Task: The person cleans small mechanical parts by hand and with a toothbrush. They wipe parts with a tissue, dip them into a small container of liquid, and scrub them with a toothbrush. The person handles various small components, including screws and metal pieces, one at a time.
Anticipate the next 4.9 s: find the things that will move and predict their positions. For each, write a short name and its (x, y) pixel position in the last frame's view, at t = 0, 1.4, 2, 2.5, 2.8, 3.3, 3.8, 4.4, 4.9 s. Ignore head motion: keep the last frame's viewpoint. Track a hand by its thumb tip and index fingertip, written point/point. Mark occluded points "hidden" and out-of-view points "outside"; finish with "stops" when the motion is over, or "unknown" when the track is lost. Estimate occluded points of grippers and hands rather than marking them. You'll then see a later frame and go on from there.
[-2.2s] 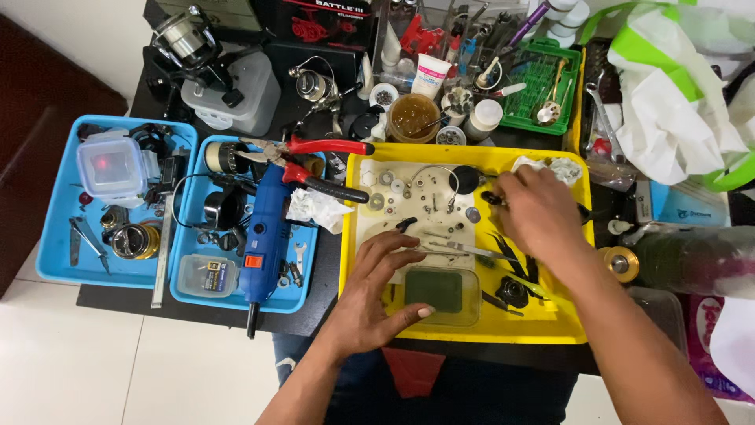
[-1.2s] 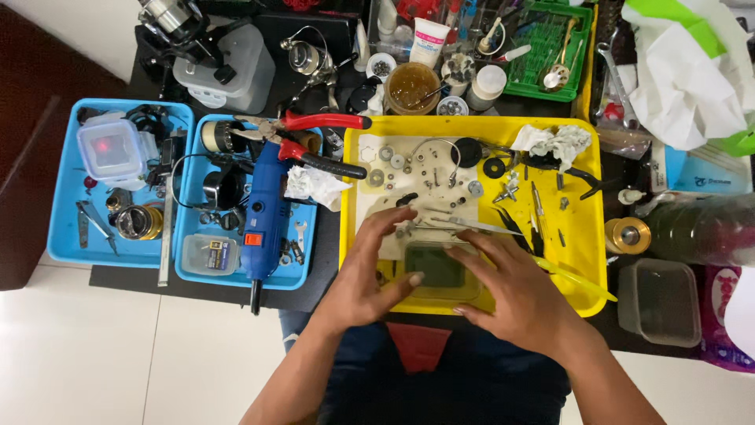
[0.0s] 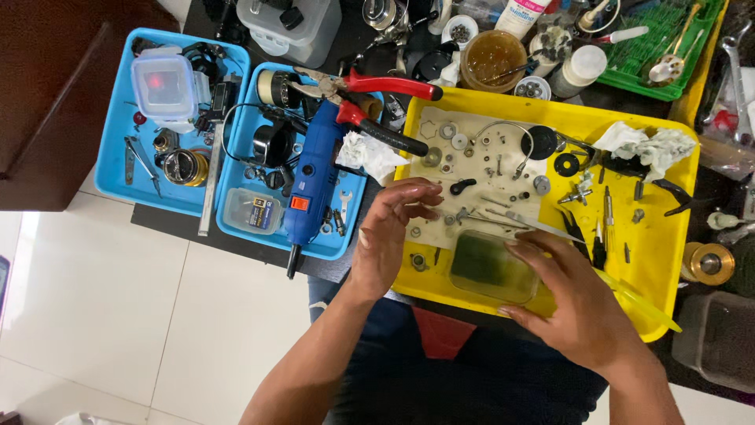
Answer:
left hand: (363, 230)/(421, 196) (369, 214)/(426, 193) (386, 208)/(418, 195) (453, 230)/(462, 213) (466, 229)/(472, 217) (489, 238)/(492, 225) (485, 241)/(493, 225) (474, 236)/(482, 220) (466, 229)/(476, 220)
right hand: (503, 308)/(508, 247) (541, 274)/(547, 248) (535, 271)/(536, 249) (533, 272)/(534, 251) (559, 266)/(556, 246) (572, 261)/(567, 243) (607, 259)/(606, 241) (551, 215)/(553, 203) (519, 199)/(524, 196)

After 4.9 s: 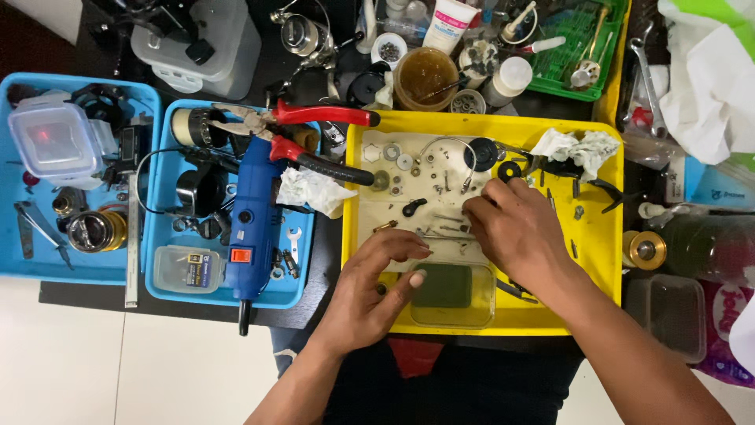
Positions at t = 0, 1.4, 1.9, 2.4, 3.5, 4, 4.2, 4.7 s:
left hand: (417, 272)/(426, 258) (479, 318)/(477, 299) (459, 319)/(460, 306) (439, 313)/(434, 281) (403, 286)/(402, 272) stops
right hand: (467, 215)/(471, 211) (485, 299)/(486, 306) (479, 310)/(473, 308) (472, 300)/(474, 294) (444, 285)/(446, 290) (443, 285)/(447, 288) stops

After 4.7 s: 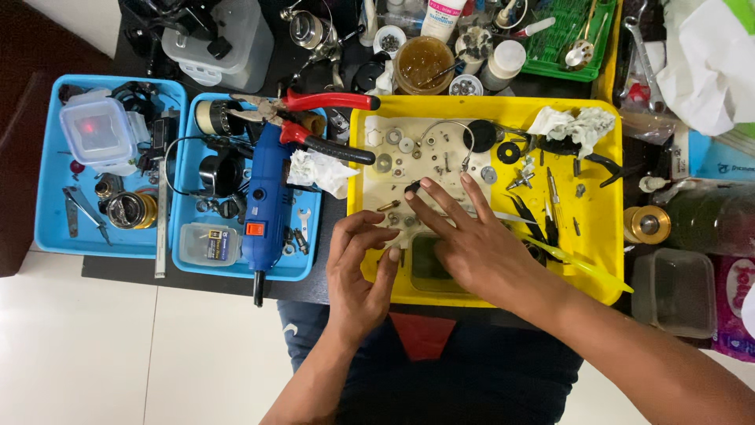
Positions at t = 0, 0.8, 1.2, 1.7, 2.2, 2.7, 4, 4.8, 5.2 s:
left hand: (392, 245)/(395, 232) (438, 294)/(429, 228) (441, 298)/(443, 227) (435, 296)/(440, 224) (432, 297)/(442, 225) (446, 302)/(438, 227) (446, 290)/(429, 221) (440, 293)/(426, 220) (443, 293)/(436, 224)
right hand: (442, 250)/(448, 255) (466, 263)/(467, 254) (477, 263)/(487, 262) (464, 253)/(466, 246) (458, 253)/(455, 249) (472, 260)/(480, 257) (474, 267)/(479, 256) (548, 216)/(552, 202) (555, 216)/(551, 217)

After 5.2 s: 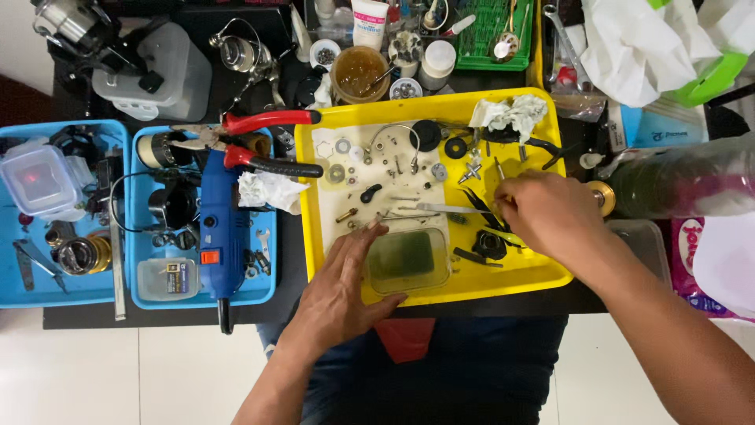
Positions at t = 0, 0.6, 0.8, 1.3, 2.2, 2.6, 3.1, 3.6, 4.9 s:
black tweezers with white tips: hidden hidden hidden hidden (431, 260) hidden hidden hidden (455, 260)
left hand: (401, 294)/(382, 228) (404, 297)/(385, 226) (404, 298)/(383, 227) (402, 297)/(383, 230) (395, 292)/(366, 230) (390, 295)/(371, 231) (384, 296)/(369, 219) (385, 296)/(371, 217) (383, 258)/(382, 268)
right hand: (503, 203)/(501, 205) (511, 207)/(519, 210) (506, 209)/(528, 209) (498, 208)/(516, 207) (442, 275)/(432, 255) (422, 270)/(406, 268) (394, 267)/(407, 268) (392, 269)/(408, 271) (448, 266)/(439, 254)

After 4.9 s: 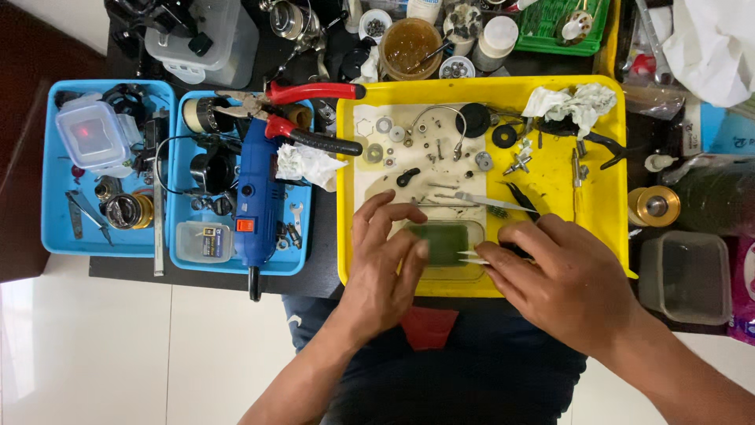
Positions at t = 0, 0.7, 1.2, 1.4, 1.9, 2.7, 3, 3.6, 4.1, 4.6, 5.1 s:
black tweezers with white tips: (495, 255) (487, 271) (482, 271) (484, 270) (481, 268) (504, 149) (483, 147) (513, 151) (451, 137) (470, 137) (500, 185)
tiny round metal part: hidden (436, 254) (437, 257) (437, 258) (435, 261) (481, 144) (473, 145) (492, 144) (443, 139) hidden hidden
left hand: (423, 245)/(419, 254) (430, 245)/(434, 250) (433, 246)/(425, 257) (416, 240)/(425, 251) (433, 264)/(436, 253) (414, 246)/(412, 238) (407, 245)/(405, 235) (410, 247)/(409, 237) (405, 240)/(404, 236) (401, 242)/(400, 236) (409, 242)/(409, 237)
right hand: (488, 260)/(479, 246) (470, 272)/(474, 253) (458, 276)/(457, 259) (460, 276)/(458, 266) (457, 276)/(456, 265) (497, 156)/(502, 142) (482, 152)/(492, 142) (508, 161)/(513, 142) (456, 141)/(464, 130) (467, 147)/(475, 133) (495, 194)/(499, 186)

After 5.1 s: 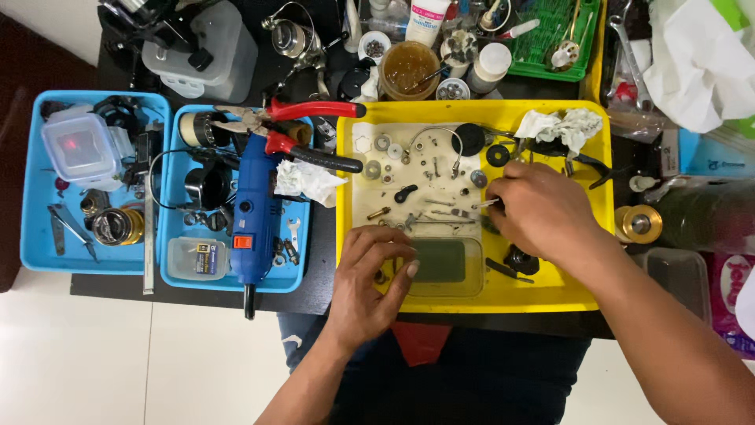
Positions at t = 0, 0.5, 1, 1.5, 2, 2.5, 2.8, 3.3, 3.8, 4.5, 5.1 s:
small clear tub of green liquid: (444, 267) (444, 267) (449, 266) (448, 274) (447, 293) (438, 253) (442, 255) (454, 266) stops
black tweezers with white tips: (494, 203) (527, 222) (536, 265) (527, 267) (522, 264) (546, 252) (566, 256) (554, 253) (576, 226) (549, 206) (549, 206)
crumpled stained tissue: (560, 126) (560, 126) (560, 126) (560, 126) (560, 126) (560, 126) (560, 126) (560, 126) (560, 126) (560, 126) (547, 113)
left hand: (412, 262)/(412, 256) (414, 256)/(409, 257) (445, 296)/(451, 234) (449, 314)/(432, 232) (453, 331)/(431, 243) (447, 291)/(412, 218) (451, 288)/(424, 221) (457, 305)/(451, 231) (444, 270)/(432, 232) (417, 251)/(412, 237) (411, 256)/(409, 230)
right hand: (490, 211)/(493, 203) (510, 234)/(509, 209) (513, 263)/(522, 245) (508, 262)/(515, 248) (503, 259)/(512, 248) (534, 244)/(542, 232) (552, 253)/(565, 237) (541, 253)/(554, 237) (563, 225)/(574, 206) (562, 209)/(576, 192) (578, 154)/(583, 127)

